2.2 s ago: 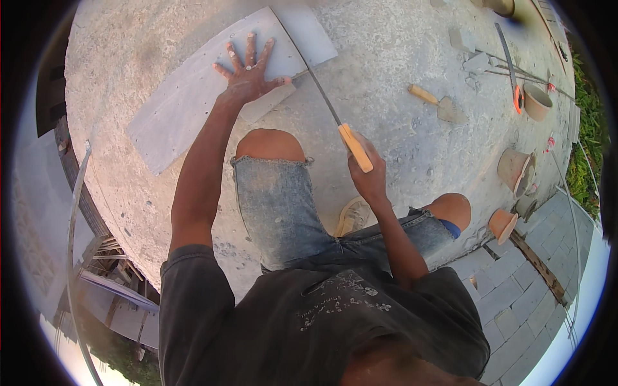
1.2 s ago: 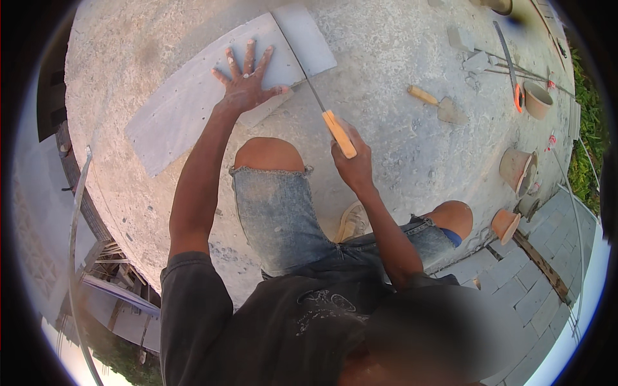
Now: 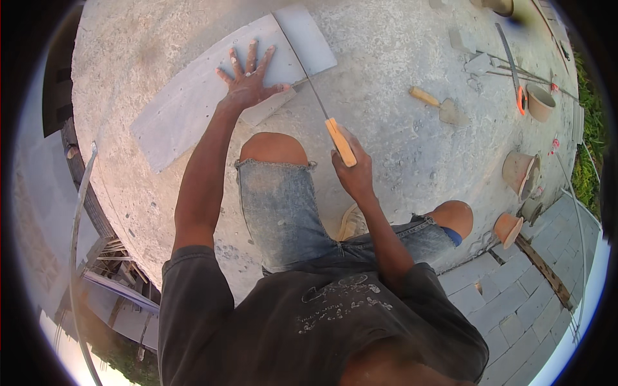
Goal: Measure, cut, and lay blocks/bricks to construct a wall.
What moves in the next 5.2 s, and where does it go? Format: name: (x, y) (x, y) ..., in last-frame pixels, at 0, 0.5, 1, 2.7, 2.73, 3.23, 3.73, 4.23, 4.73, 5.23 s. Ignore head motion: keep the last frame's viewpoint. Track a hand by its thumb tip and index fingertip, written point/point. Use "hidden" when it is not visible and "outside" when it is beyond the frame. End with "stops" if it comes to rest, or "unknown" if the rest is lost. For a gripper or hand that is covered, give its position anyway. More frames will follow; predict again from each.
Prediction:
hand saw with wooden handle: (321, 104) (319, 90) (326, 103) (309, 78) (309, 83) (307, 85) (328, 110) (317, 96) (320, 108) (337, 130)
right hand: (338, 148)/(344, 124) (338, 135)/(348, 123) (348, 147)/(355, 134) (325, 115)/(335, 104) (325, 124)/(335, 112) (322, 127)/(331, 116) (345, 161)/(354, 147) (329, 143)/(339, 130) (335, 150)/(345, 137) (348, 166)/(356, 152)

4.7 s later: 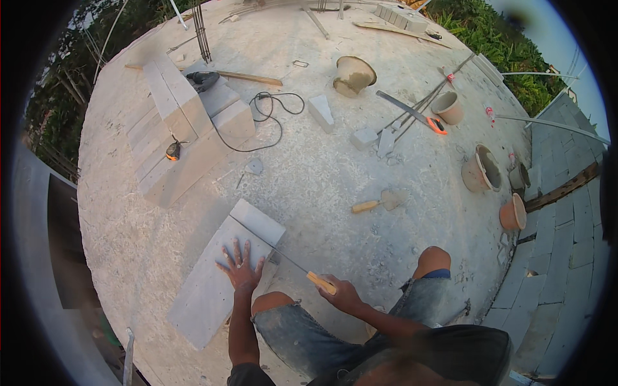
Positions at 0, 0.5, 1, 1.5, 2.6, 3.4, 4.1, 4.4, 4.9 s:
hand saw with wooden handle: (296, 266) (320, 275) (316, 272) (327, 281) (316, 255) (333, 267) (342, 271) (384, 251) (400, 189)
right hand: (321, 288)/(324, 276) (334, 292)/(335, 281) (332, 293)/(334, 283) (340, 301)/(340, 289) (330, 278)/(330, 267) (350, 291)/(350, 281) (373, 290)/(373, 284) (432, 266)/(430, 258) (422, 218)/(415, 209)

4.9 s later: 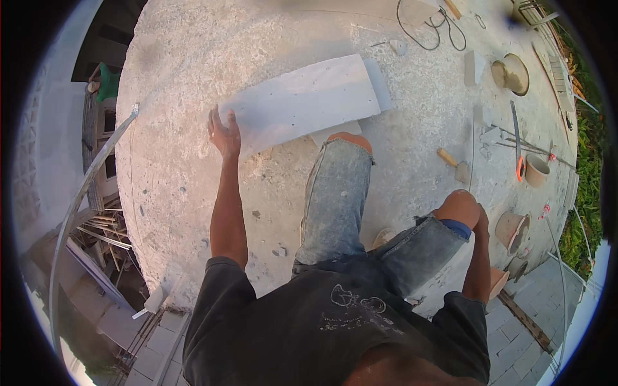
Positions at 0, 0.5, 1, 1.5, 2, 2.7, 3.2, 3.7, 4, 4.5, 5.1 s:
hand saw with wooden handle: (471, 174) hidden hidden hidden hidden (448, 172) stops
long light-grey concrete block: (299, 101) (300, 108) (299, 113) (304, 114) (293, 138) (339, 293) hidden outside (264, 358) (248, 309) (254, 301)
left hand: (238, 108)/(222, 103) (226, 123)/(203, 119) (280, 90)/(261, 82) (265, 143)/(250, 108) (275, 164)/(270, 126) (335, 342)/(283, 317) outside outside (286, 356)/(264, 359) (255, 315)/(243, 314) (316, 321)/(331, 324)
right hand: (472, 209)/(474, 197) (379, 74)/(389, 67) (356, 64)/(358, 64) (374, 72)/(362, 43) (358, 115)/(308, 93) (483, 135)/(378, 126) unknown

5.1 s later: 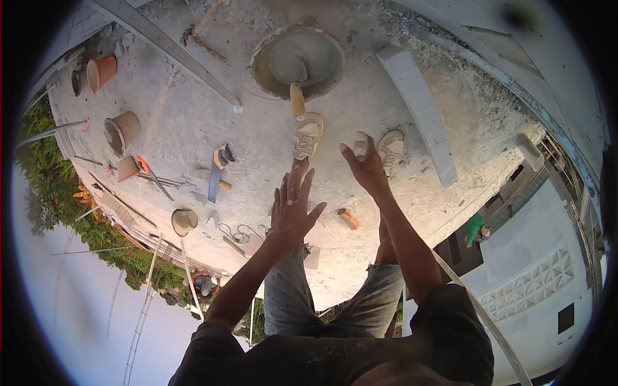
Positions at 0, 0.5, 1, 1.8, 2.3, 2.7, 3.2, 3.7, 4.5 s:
mortar trowel with wooden handle: (298, 83) (311, 85) (323, 72) (317, 73) (425, 270) hidden hidden hidden hidden
left hand: (329, 204)/(317, 171) (306, 248)/(292, 228) (302, 247)/(289, 229) (298, 244)/(288, 226) (276, 249)/(269, 212) (219, 201)/(206, 154) (262, 220)/(243, 174) (255, 202)/(235, 157) (270, 218)/(243, 159)
right hand: (349, 146)/(366, 130) (333, 120)/(338, 99) (337, 88)/(347, 79) (343, 106)/(361, 102) (381, 296)/(380, 280) unknown

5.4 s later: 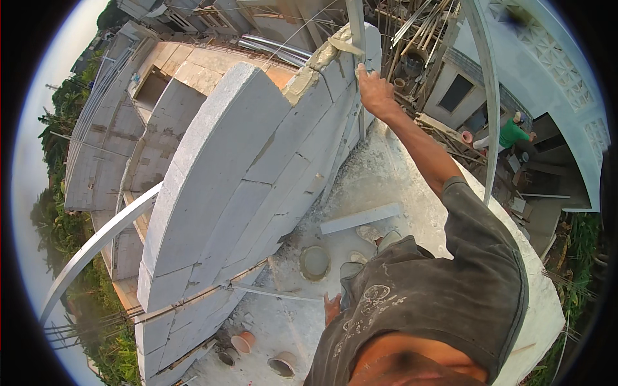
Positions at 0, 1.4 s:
mortar trowel with wooden handle: (351, 50) (379, 50)
left hand: (340, 293)/(325, 292) (351, 230)/(331, 231)
right hand: (365, 88)/(361, 63) (389, 64)/(382, 47)

